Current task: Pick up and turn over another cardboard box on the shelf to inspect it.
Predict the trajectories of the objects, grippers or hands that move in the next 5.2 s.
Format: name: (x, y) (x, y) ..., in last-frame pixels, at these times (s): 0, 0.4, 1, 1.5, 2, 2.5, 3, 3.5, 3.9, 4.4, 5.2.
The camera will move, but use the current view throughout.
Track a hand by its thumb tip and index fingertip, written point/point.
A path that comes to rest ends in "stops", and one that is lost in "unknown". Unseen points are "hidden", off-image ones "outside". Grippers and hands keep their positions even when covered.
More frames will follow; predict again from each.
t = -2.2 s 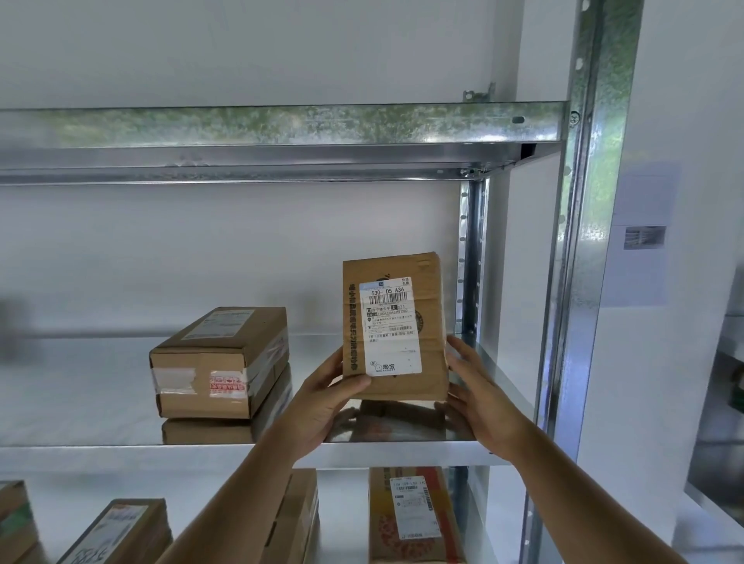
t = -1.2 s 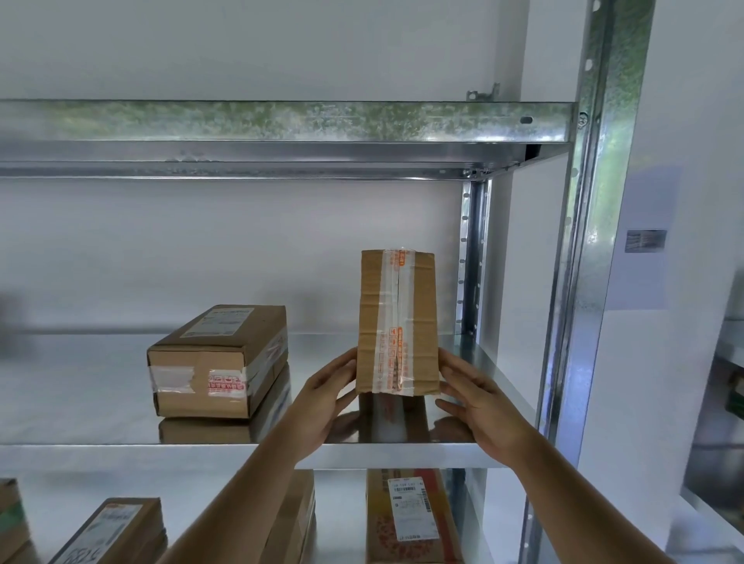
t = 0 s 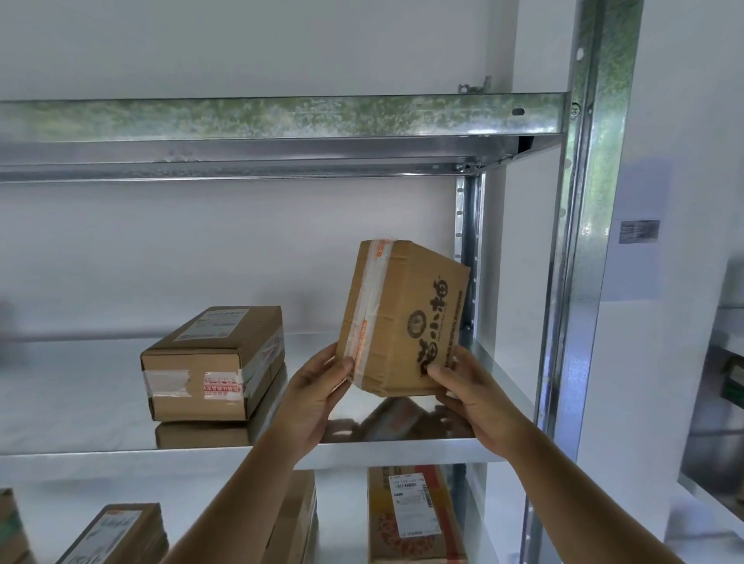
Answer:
brown cardboard box with black logo and white tape: (402, 317) (394, 325) (391, 328) (390, 326) (393, 321) (393, 330) (392, 332) (388, 329) (388, 319) (391, 318) (395, 323)
left hand: (348, 366)/(356, 348) (338, 363)/(351, 349) (341, 356)/(359, 355) (351, 353)/(359, 352) (351, 368)/(345, 339) (348, 361)/(359, 345) (346, 361)/(357, 346) (348, 356)/(361, 348) (348, 348)/(359, 335) (349, 353)/(359, 340) (349, 357)/(357, 339)
right hand: (427, 365)/(429, 342) (450, 350)/(433, 338) (446, 367)/(432, 348) (440, 366)/(438, 342) (434, 371)/(428, 347) (435, 370)/(418, 350) (432, 369)/(415, 351) (431, 358)/(416, 349) (428, 344)/(413, 335) (426, 355)/(410, 346) (428, 359)/(412, 350)

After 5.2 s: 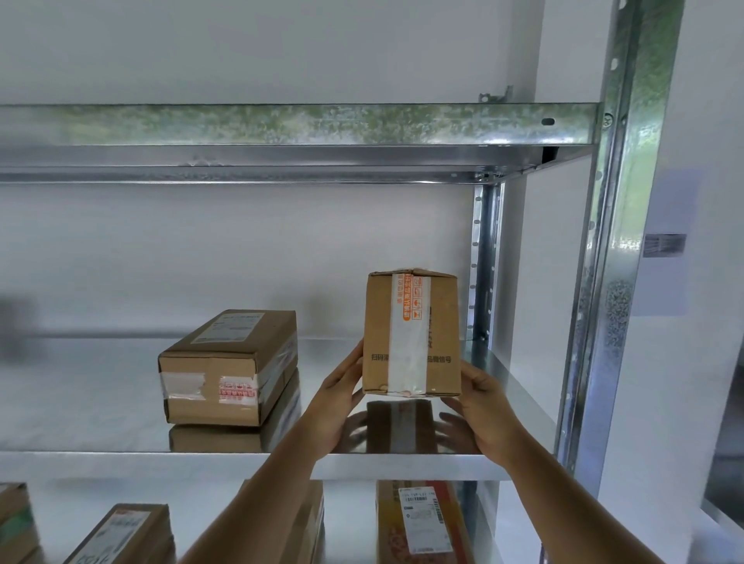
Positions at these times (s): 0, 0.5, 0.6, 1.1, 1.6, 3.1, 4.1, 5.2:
brown cardboard box with black logo and white tape: (412, 333) (410, 327) (403, 327) (401, 316) (412, 340) (416, 365) (413, 378) (413, 381)
left hand: (364, 366)/(372, 348) (365, 352)/(374, 343) (361, 346)/(374, 343) (350, 296)/(362, 306) (363, 312)/(385, 331) (365, 354)/(370, 349) (398, 352)/(379, 372) (392, 362)/(380, 371)
right hand: (445, 370)/(428, 361) (445, 364)/(428, 356) (441, 353)/(425, 347) (452, 314)/(434, 317) (454, 325)/(434, 331) (431, 333)/(421, 340) (428, 358)/(442, 369) (431, 361)/(443, 371)

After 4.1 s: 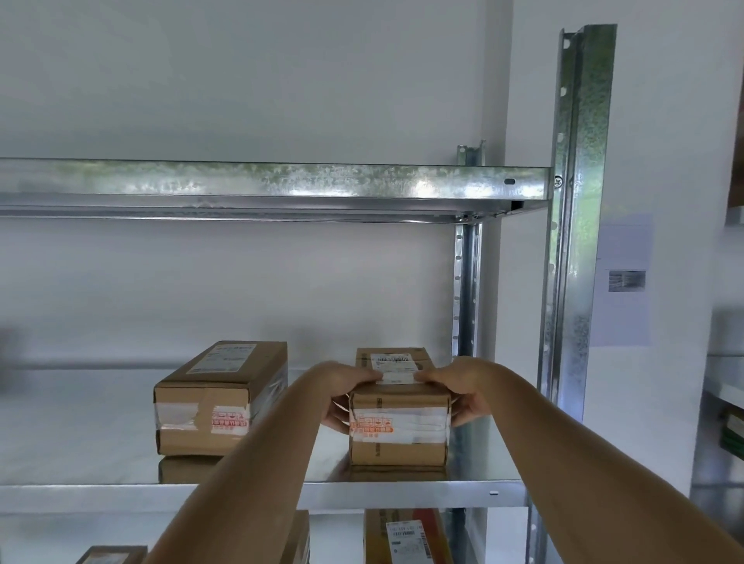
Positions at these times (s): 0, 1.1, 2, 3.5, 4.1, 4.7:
left hand: (385, 381)/(367, 401) (379, 392)/(368, 400) (384, 353)/(376, 383) (378, 363)/(371, 381) (363, 366)/(368, 391) (375, 376)/(360, 394)
right hand: (413, 387)/(427, 398) (416, 390)/(427, 400) (407, 361)/(419, 375) (407, 361)/(421, 394) (409, 370)/(425, 382) (406, 381)/(420, 399)

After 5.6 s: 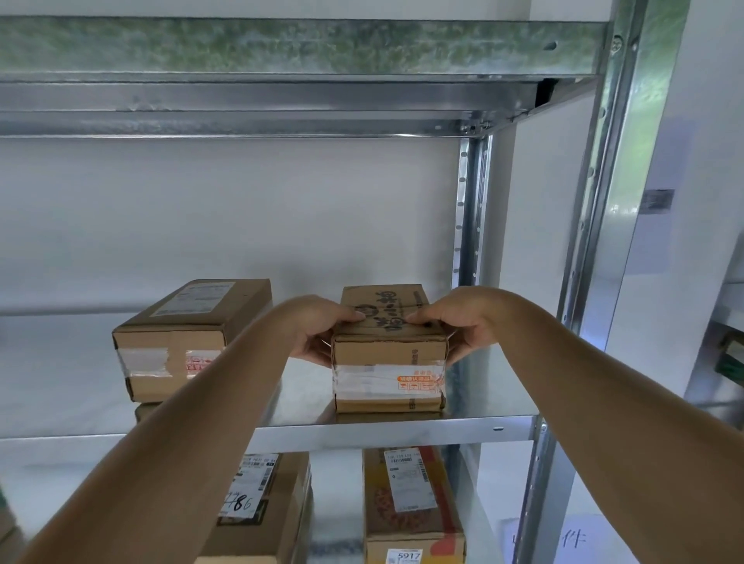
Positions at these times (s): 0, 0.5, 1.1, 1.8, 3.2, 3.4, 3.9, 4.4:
brown cardboard box with black logo and white tape: (388, 349) (389, 350) (415, 344) (404, 347) (400, 334) (395, 299) (390, 329) (389, 330)
left hand: (366, 321)/(354, 331) (365, 313)/(352, 332) (379, 307)/(370, 330) (387, 299)/(369, 328) (370, 275)/(374, 310) (342, 261)/(365, 289) (340, 260)/(354, 301) (374, 256)/(352, 290)
right hand: (408, 323)/(416, 333) (408, 311)/(417, 343) (422, 292)/(432, 303) (415, 304)/(424, 324) (437, 281)/(425, 312) (438, 278)/(422, 297) (434, 274)/(421, 305) (401, 253)/(414, 285)

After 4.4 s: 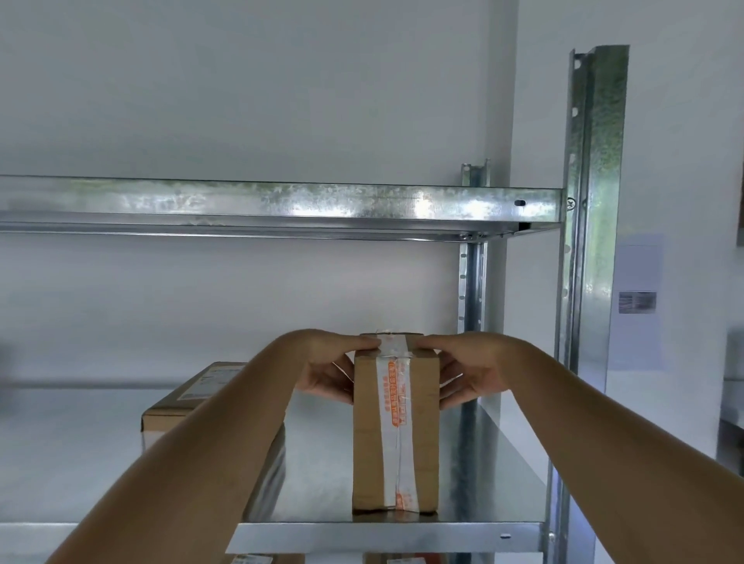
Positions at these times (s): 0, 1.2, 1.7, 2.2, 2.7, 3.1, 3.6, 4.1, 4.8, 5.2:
brown cardboard box with black logo and white tape: (395, 422) (394, 424) (396, 418) (395, 376) (400, 378) (395, 418) (390, 421) (391, 422) (394, 420) (407, 393)
left hand: (383, 352)/(362, 381) (380, 358)/(367, 381) (339, 392)/(355, 422) (342, 373)/(363, 402) (374, 324)/(377, 353) (380, 341)/(367, 372) (379, 345)/(361, 380) (378, 362)/(364, 377) (349, 338)/(360, 383) (362, 334)/(374, 376)
right hand: (407, 351)/(419, 379) (399, 353)/(412, 384) (445, 406)/(429, 434) (444, 381)/(418, 402) (432, 312)/(423, 353) (408, 345)/(418, 378) (402, 354)/(410, 382) (406, 364)/(409, 380) (434, 359)/(428, 390) (417, 340)/(418, 366)

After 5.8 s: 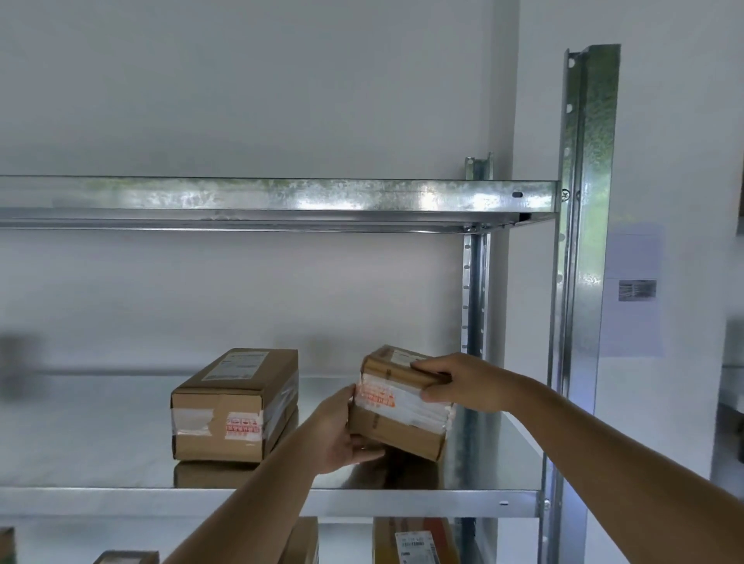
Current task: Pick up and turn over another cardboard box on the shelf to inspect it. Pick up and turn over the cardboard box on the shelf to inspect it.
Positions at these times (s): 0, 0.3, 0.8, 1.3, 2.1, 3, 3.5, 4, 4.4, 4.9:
yellow and red printed cardboard box: (414, 543) (414, 543) (414, 543) (414, 543) (414, 543) (414, 543) (414, 543) outside outside outside
left hand: (366, 391)/(379, 404) (370, 408)/(381, 417) (351, 399)/(371, 410) (361, 391)/(386, 414) (350, 400)/(362, 404) outside outside outside outside outside
right hand: (421, 393)/(405, 371) (430, 411)/(409, 390) (464, 400)/(438, 417) (460, 393)/(432, 412) (467, 403)/(440, 410) outside outside outside outside outside

